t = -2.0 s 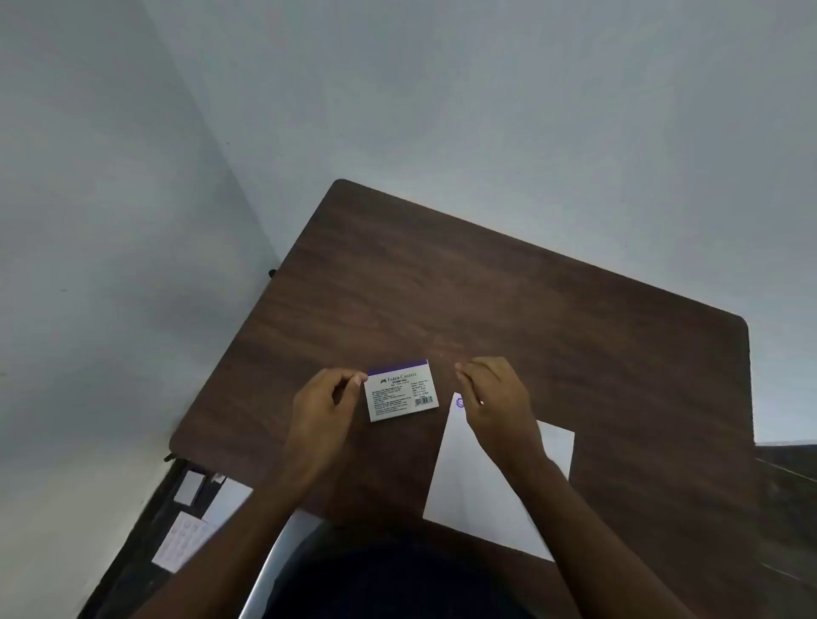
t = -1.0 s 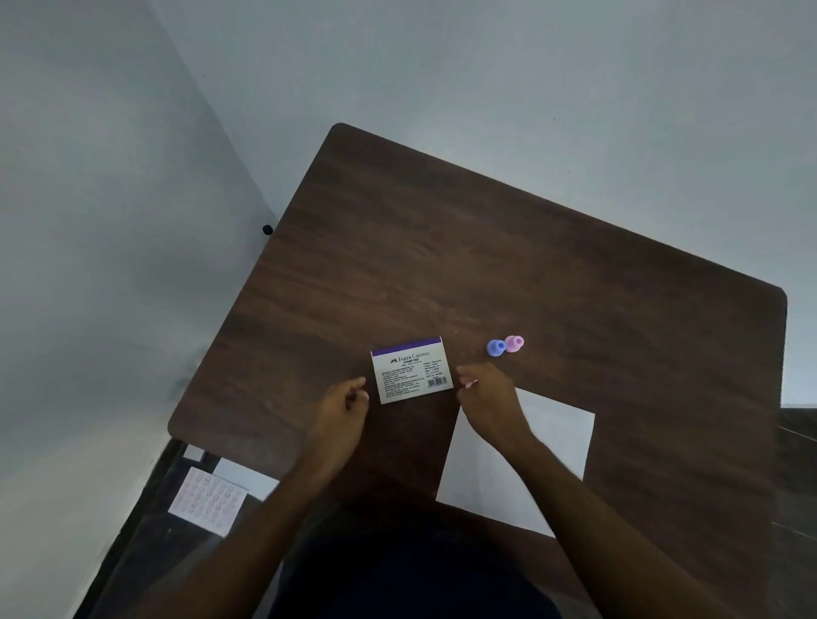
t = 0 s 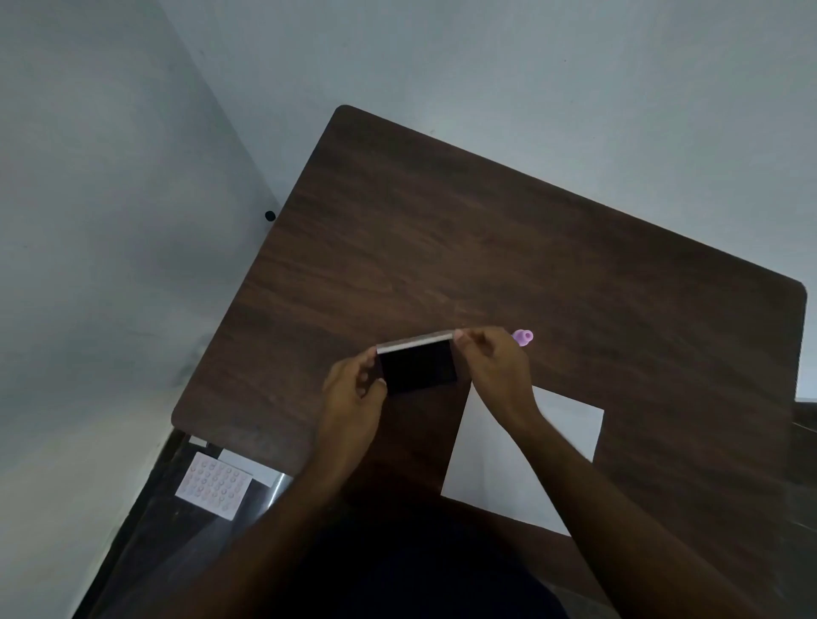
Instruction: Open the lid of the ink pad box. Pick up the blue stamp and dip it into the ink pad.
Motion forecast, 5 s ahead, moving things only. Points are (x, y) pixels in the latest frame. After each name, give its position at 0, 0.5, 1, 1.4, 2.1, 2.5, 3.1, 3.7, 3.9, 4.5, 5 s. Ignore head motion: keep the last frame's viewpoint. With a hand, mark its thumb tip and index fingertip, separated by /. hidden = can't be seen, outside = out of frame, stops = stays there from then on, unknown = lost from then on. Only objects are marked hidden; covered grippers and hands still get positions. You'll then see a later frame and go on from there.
ink pad box with hinged white lid: (416, 354) (411, 335) stops
blue stamp: (503, 343) (503, 343) (503, 343) (503, 343) (503, 343) (503, 343) (501, 341) (499, 339) (495, 343) (477, 372) (458, 370)
round blue stamp cap: hidden hidden hidden hidden hidden hidden hidden hidden (481, 340) (459, 364) (421, 366)
left hand: (380, 379)/(375, 347) (375, 330)/(369, 302) (383, 343)/(368, 305) (367, 345)/(362, 307) (372, 358)/(371, 323) (373, 360)/(374, 325) (372, 366)/(375, 333) (378, 379)/(392, 358) (392, 368)/(403, 350) (454, 372)/(452, 344) (420, 372)/(417, 346)
right hand: (463, 332)/(463, 336) (443, 285)/(440, 299) (454, 297)/(458, 290) (495, 333)/(505, 322) (490, 352)/(500, 336) (489, 356)/(497, 340) (482, 362)/(490, 347) (488, 349)/(491, 333) (483, 339)/(487, 334) (465, 365)/(463, 348) (453, 365)/(448, 349)

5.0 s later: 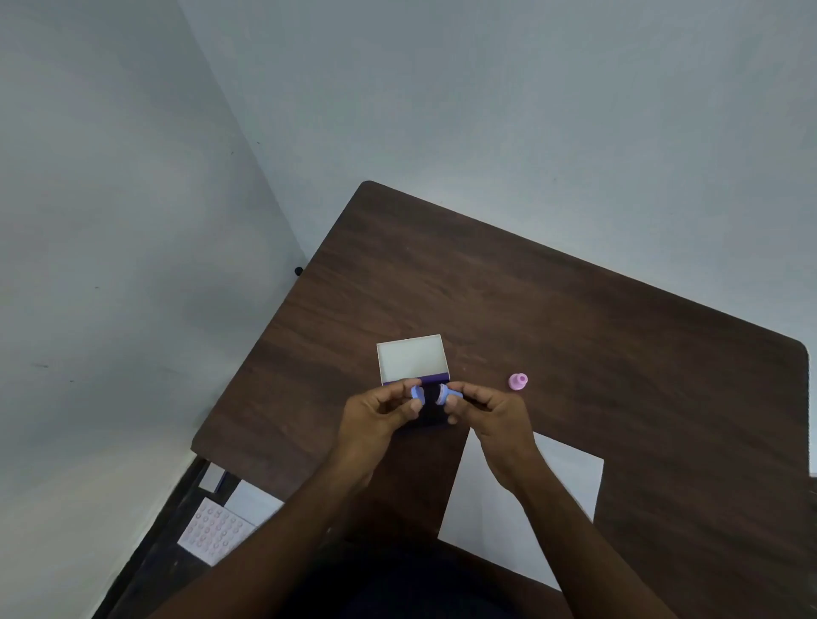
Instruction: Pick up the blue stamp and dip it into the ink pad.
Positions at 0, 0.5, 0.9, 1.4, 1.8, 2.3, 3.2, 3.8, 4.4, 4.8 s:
blue stamp: (448, 396) (434, 394) (450, 392) (453, 390) (458, 392) (452, 393) (418, 395) hidden hidden hidden
round blue stamp cap: (417, 396) (343, 414) stops
left hand: (418, 403)/(417, 380) (346, 420)/(342, 405) (359, 422)/(351, 397) (463, 413)/(443, 367) (461, 410)/(440, 369) (458, 408)/(434, 374) (410, 442)/(388, 382) (403, 437)/(387, 381) (410, 426)/(399, 381) (408, 424)/(399, 380)
right hand: (449, 398)/(445, 384) (443, 398)/(434, 385) (459, 399)/(443, 383) (458, 395)/(438, 377) (457, 395)/(430, 379) (449, 397)/(425, 382) (424, 415)/(418, 388) (418, 430)/(415, 402) (413, 409)/(417, 402) (404, 416)/(407, 393)

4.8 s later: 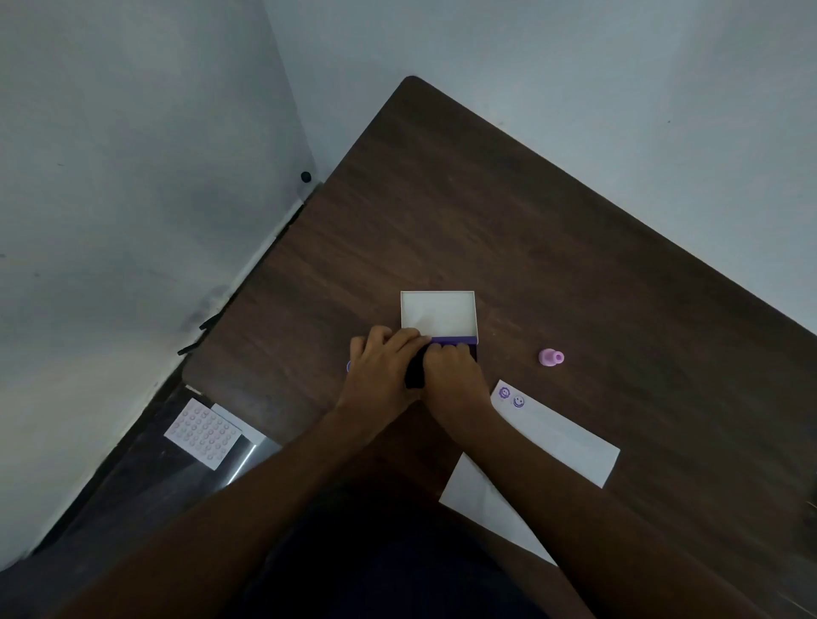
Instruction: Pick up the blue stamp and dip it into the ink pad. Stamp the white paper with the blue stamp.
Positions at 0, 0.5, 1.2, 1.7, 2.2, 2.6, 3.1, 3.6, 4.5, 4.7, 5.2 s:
blue stamp: hidden (455, 366) (517, 381) (555, 403) (540, 413) (537, 409) (536, 411) (531, 411) hidden hidden hidden
left hand: (426, 388)/(422, 339) (428, 405)/(426, 342) (514, 425)/(493, 358) (487, 436)/(485, 401) (499, 439)/(523, 407) (485, 441)/(517, 406) stops
right hand: (421, 376)/(426, 352) (446, 365)/(455, 358) (516, 389)/(492, 367) (559, 406)/(550, 400) (523, 414)/(537, 413) (524, 415)/(537, 412) (523, 414)/(535, 413) (520, 415)/(530, 409) (517, 422)/(526, 398) stops

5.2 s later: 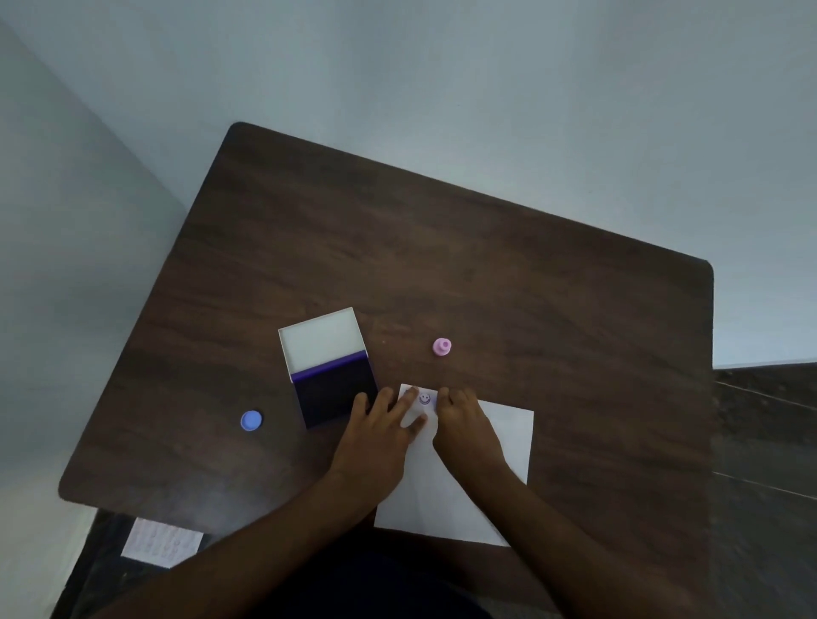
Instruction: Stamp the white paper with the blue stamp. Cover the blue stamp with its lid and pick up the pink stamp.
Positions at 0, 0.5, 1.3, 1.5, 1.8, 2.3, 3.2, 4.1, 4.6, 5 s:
blue stamp: hidden (461, 434) (395, 411) (350, 412) (306, 421) (316, 423) (289, 441) (283, 444) (297, 433) (365, 403)
round blue stamp cap: (251, 420) (251, 420) (251, 420) (251, 420) (251, 420) (243, 417) (284, 437) (289, 437) (303, 426) (364, 399)
left hand: (406, 450)/(426, 403) (417, 440)/(424, 405) (329, 433)/(324, 412) (283, 440)/(282, 425) (246, 434)/(221, 407) (248, 422)/(236, 410) (286, 448)/(274, 426) (287, 451)/(277, 435) (302, 442)/(294, 426) (339, 434)/(337, 406)
right hand: (430, 418)/(434, 390) (452, 429)/(460, 422) (397, 415)/(397, 405) (360, 413)/(358, 399) (321, 420)/(319, 406) (329, 427)/(329, 407) (301, 443)/(301, 427) (302, 440)/(299, 421) (312, 431)/(313, 417) (367, 402)/(374, 393)

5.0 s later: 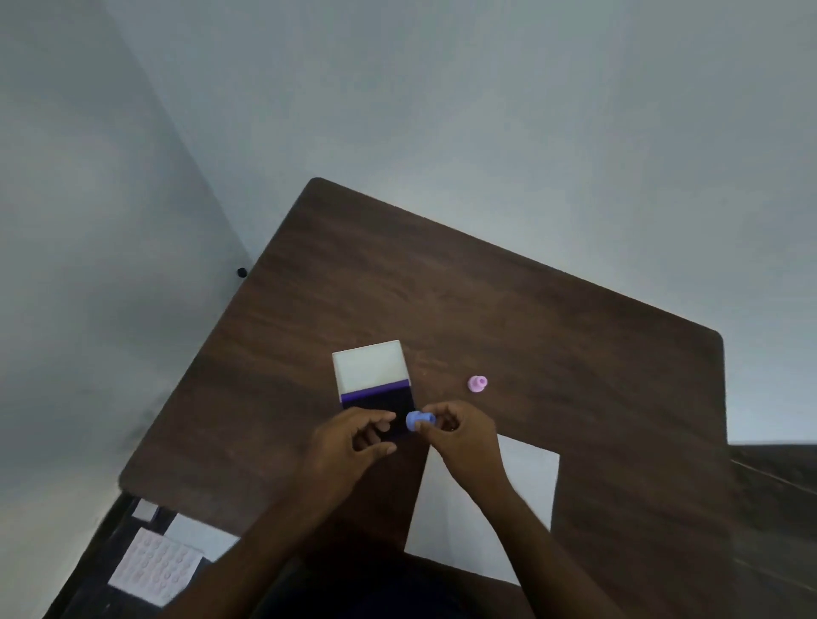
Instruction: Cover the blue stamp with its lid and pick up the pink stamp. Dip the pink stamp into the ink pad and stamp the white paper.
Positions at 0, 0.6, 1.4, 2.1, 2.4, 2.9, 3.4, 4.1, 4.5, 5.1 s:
blue stamp: (421, 420) (457, 373) stops
pink stamp: (477, 383) (477, 383) (477, 383) (483, 382) (489, 386) (487, 393) (496, 397) (439, 396) (388, 412) (373, 418)
round pink stamp cap: hidden hidden hidden hidden (478, 384) (476, 390) (483, 392) (407, 408) (316, 438) (307, 444)
left hand: (391, 449)/(391, 423) (443, 390)/(430, 375) (454, 387)/(450, 363) (453, 386)/(448, 369) (456, 391)/(457, 374) (489, 391)/(478, 376) (495, 396)/(485, 392) (410, 417)/(406, 395) (322, 438)/(315, 426) (310, 446)/(304, 434)
right hand: (417, 423)/(423, 416) (455, 369)/(470, 377) (479, 383)/(485, 368) (478, 381)/(481, 393) (485, 377)/(487, 388) (485, 391)/(479, 392) (495, 398)/(486, 394) (447, 398)/(435, 390) (400, 415)/(381, 408) (385, 422)/(364, 419)

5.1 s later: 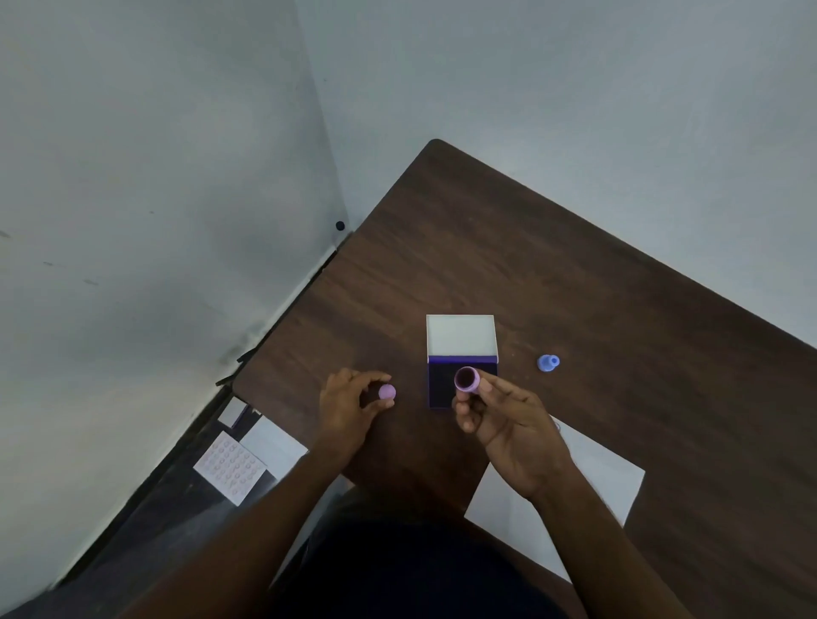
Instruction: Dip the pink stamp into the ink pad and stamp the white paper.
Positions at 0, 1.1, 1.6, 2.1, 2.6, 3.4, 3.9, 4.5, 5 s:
pink stamp: (467, 379) (507, 386) (490, 379) (455, 378) (454, 378) (449, 381) (450, 380) (551, 421) (598, 452)
left hand: (391, 393)/(387, 381) (510, 404)/(502, 345) (453, 407)/(439, 350) (442, 402)/(427, 350) (446, 388)/(447, 360) (447, 398)/(440, 346) (447, 401)/(442, 347) (470, 413)/(470, 368) (539, 443)/(532, 410)
right hand: (478, 385)/(456, 378) (500, 388)/(475, 364) (485, 378)/(485, 376) (451, 398)/(456, 373) (450, 393)/(450, 372) (445, 395)/(449, 371) (447, 396)/(450, 373) (558, 423)/(545, 417) (600, 459)/(587, 447)

